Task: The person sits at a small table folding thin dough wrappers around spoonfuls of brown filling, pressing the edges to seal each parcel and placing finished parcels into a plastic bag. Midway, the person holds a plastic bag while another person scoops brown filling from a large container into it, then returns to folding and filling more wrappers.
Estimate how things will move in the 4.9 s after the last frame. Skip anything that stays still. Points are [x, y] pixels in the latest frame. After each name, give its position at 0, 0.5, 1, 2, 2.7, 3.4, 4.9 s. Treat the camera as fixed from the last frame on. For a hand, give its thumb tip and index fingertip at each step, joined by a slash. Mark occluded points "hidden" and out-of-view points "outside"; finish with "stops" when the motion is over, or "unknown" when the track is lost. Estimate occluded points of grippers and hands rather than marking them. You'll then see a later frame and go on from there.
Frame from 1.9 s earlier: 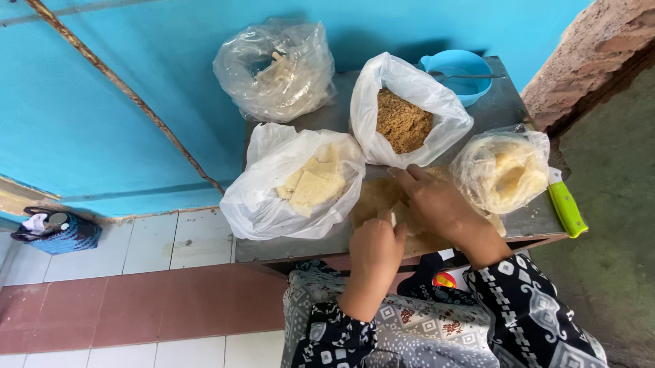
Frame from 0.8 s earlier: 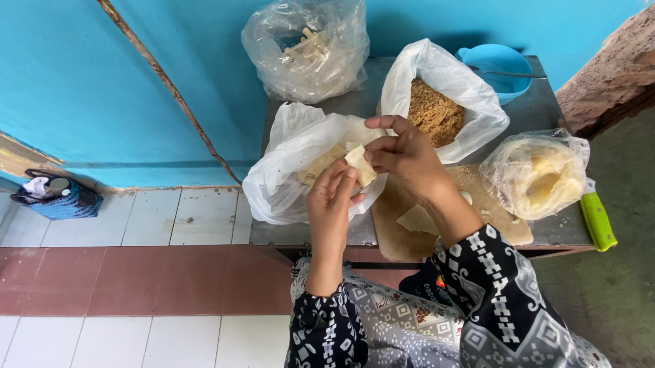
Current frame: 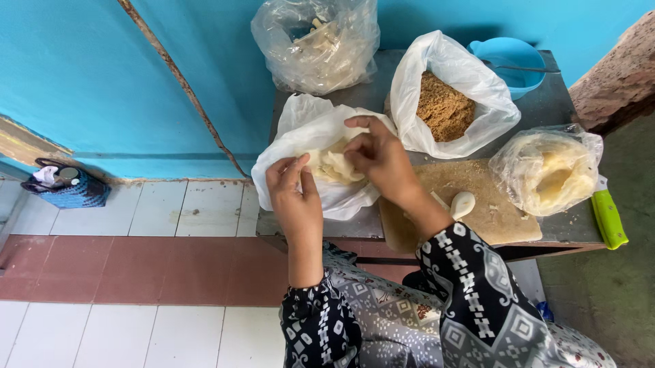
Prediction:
white plastic spoon: [458, 210] [458, 210] [458, 210] [458, 210] [458, 210] [458, 210] [461, 135]
thin square dough wrapper: [421, 215] [421, 215] [404, 209] [400, 208] [406, 209] [405, 214] [407, 215]
small scrap of dough wrapper: [312, 162] [370, 183] [400, 201] hidden hidden hidden hidden
left hand: [306, 168]/[306, 154] [366, 179]/[359, 176] [397, 211]/[396, 195] [403, 249]/[397, 216] [415, 259]/[409, 219] [407, 267]/[407, 222] [413, 280]/[400, 228]
right hand: [349, 158]/[347, 126] [380, 180]/[375, 133] [411, 208]/[414, 182] [524, 216]/[516, 201] [445, 206]/[433, 176] [428, 269]/[422, 232] [471, 136]/[495, 117]

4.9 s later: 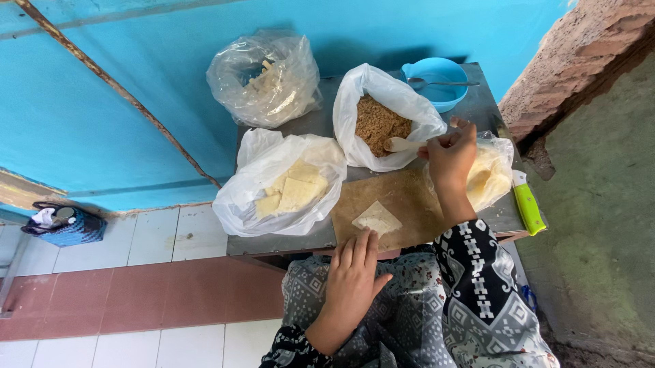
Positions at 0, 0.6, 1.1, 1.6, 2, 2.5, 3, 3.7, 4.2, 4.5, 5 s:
white plastic spoon: [408, 145] [404, 212] [396, 227] [401, 221] [403, 199] stops
left hand: [390, 279]/[372, 232] [386, 278]/[373, 231] [383, 282]/[372, 236] [381, 265]/[368, 234] [361, 218]/[352, 214] [359, 218]/[357, 208] [366, 221]/[364, 204] [365, 223]/[367, 207] [367, 224]/[370, 216] [369, 231]/[369, 221] [372, 216]/[367, 210]
right hand: [431, 140]/[450, 120] [435, 207]/[452, 181] [410, 233]/[413, 212] [419, 250]/[409, 225] [426, 225]/[412, 191] [389, 218]/[399, 182] [387, 216]/[396, 176] [387, 237]/[378, 202] [382, 232]/[383, 199] [381, 222]/[393, 193] [381, 225]/[384, 197]

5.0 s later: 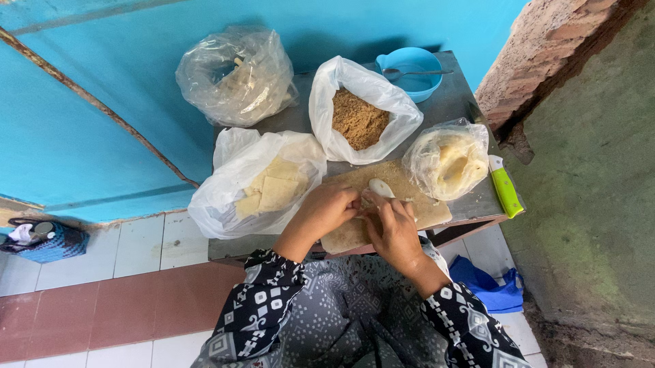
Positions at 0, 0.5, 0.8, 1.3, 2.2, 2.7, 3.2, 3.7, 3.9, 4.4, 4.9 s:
thin square dough wrapper: [362, 206] [357, 207] [361, 207] [359, 210] [357, 208] [358, 215] [360, 214] [357, 219] [339, 210] hidden hidden
left hand: [358, 210]/[353, 205] [352, 219]/[349, 214] [357, 211]/[352, 210] [352, 222]/[350, 213] [351, 217]/[350, 208] [348, 236]/[349, 220] [359, 227]/[351, 200] [252, 178]/[251, 168] [248, 183]/[254, 173] [300, 200]/[295, 194] [297, 200]/[282, 184]
right hand: [368, 219]/[369, 191] [365, 216]/[368, 190] [368, 210]/[378, 183] [368, 217]/[371, 201] [364, 213]/[366, 195] [369, 225]/[364, 203] [368, 221]/[368, 187] [362, 223]/[353, 187] [348, 211]/[340, 169] [279, 70]/[261, 17] [301, 193]/[279, 152]

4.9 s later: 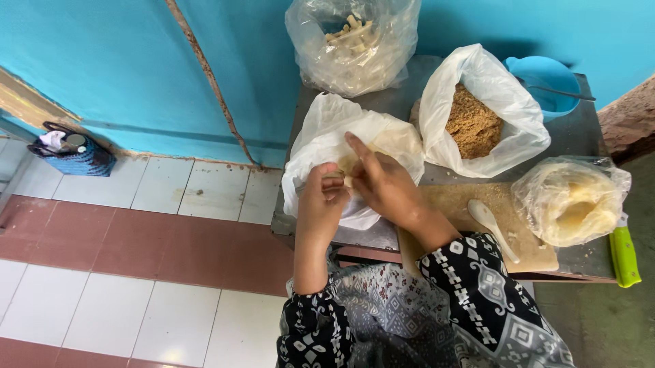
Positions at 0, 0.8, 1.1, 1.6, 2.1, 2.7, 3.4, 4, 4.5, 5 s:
white plastic spoon: [490, 225] [490, 225] [490, 225] [490, 225] [490, 225] [490, 225] [490, 225] [490, 225] [520, 181] [486, 147]
thin square dough wrapper: [347, 182] [340, 171] [356, 179] [324, 182] [396, 189] [417, 230] [409, 231] [422, 231] [427, 235] [436, 239]
left hand: [348, 188]/[336, 166] [340, 183]/[330, 168] [347, 180]/[347, 174] [302, 184]/[302, 167] [378, 191]/[377, 187] [402, 231]/[394, 225] [398, 228]/[392, 222] [401, 223]/[397, 222] [407, 229]/[404, 227] [414, 231]/[411, 230]
right hand: [355, 182]/[351, 133] [355, 187]/[379, 129] [370, 178]/[393, 131] [412, 146]/[443, 120] [418, 190]/[457, 140] [536, 239]/[535, 206] [442, 244]/[423, 208] [473, 236]/[485, 200] [493, 177]/[539, 140] [493, 152]/[516, 117]

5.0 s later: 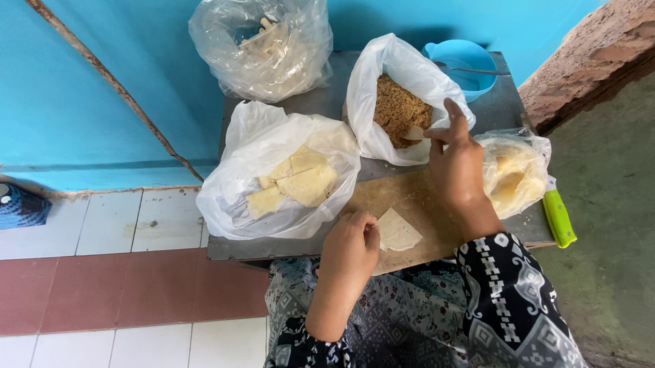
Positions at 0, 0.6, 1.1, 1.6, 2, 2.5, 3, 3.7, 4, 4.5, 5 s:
white plastic spoon: [422, 134] [440, 150] [439, 206] [419, 243] [419, 245] [417, 244] [443, 211] [447, 214] stops
thin square dough wrapper: [396, 231] [390, 229] [386, 229] [385, 229] [388, 230] [387, 229] [390, 229] [382, 226] [381, 225] [381, 227] [376, 222]
left hand: [374, 227]/[372, 227] [366, 227]/[364, 223] [362, 228]/[359, 219] [364, 229]/[362, 216] [366, 228]/[365, 214] [370, 229]/[368, 215] [376, 227]/[372, 219] [371, 234]/[369, 228] [372, 235]/[370, 225] [377, 234]/[378, 223] [374, 250]/[373, 232]
right hand: [437, 137]/[450, 101] [448, 154]/[460, 140] [458, 220]/[483, 192] [439, 270]/[426, 246] [428, 282]/[416, 257] [427, 283]/[417, 257] [455, 234]/[465, 226] [399, 237]/[415, 196] [396, 227]/[409, 187] [394, 239]/[397, 198] [390, 232]/[408, 201]

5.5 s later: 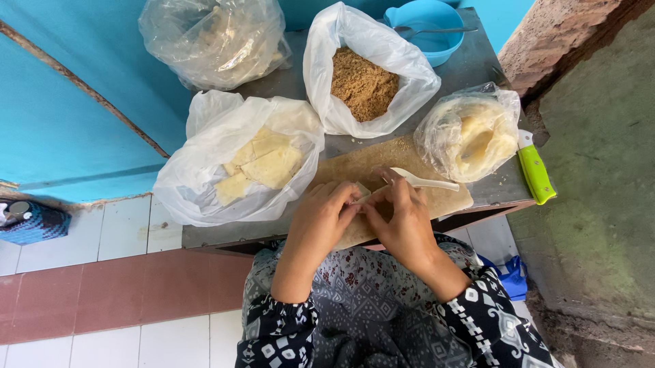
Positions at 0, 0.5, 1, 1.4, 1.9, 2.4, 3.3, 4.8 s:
thin square dough wrapper: [360, 197] [355, 199] [352, 193] [353, 200] [354, 197] [360, 195] [357, 193] [384, 186]
left hand: [356, 209]/[354, 198] [349, 215]/[348, 205] [346, 196]/[337, 194] [346, 216]/[342, 208] [349, 197]/[340, 197] [353, 201]/[353, 196] [349, 209]/[349, 180] [267, 163]/[250, 150]
right hand: [367, 206]/[382, 178] [365, 216]/[361, 191] [363, 197]/[372, 170] [361, 215]/[359, 188] [364, 195]/[369, 172] [366, 202]/[363, 179] [364, 201]/[371, 158] [389, 189]/[400, 144]

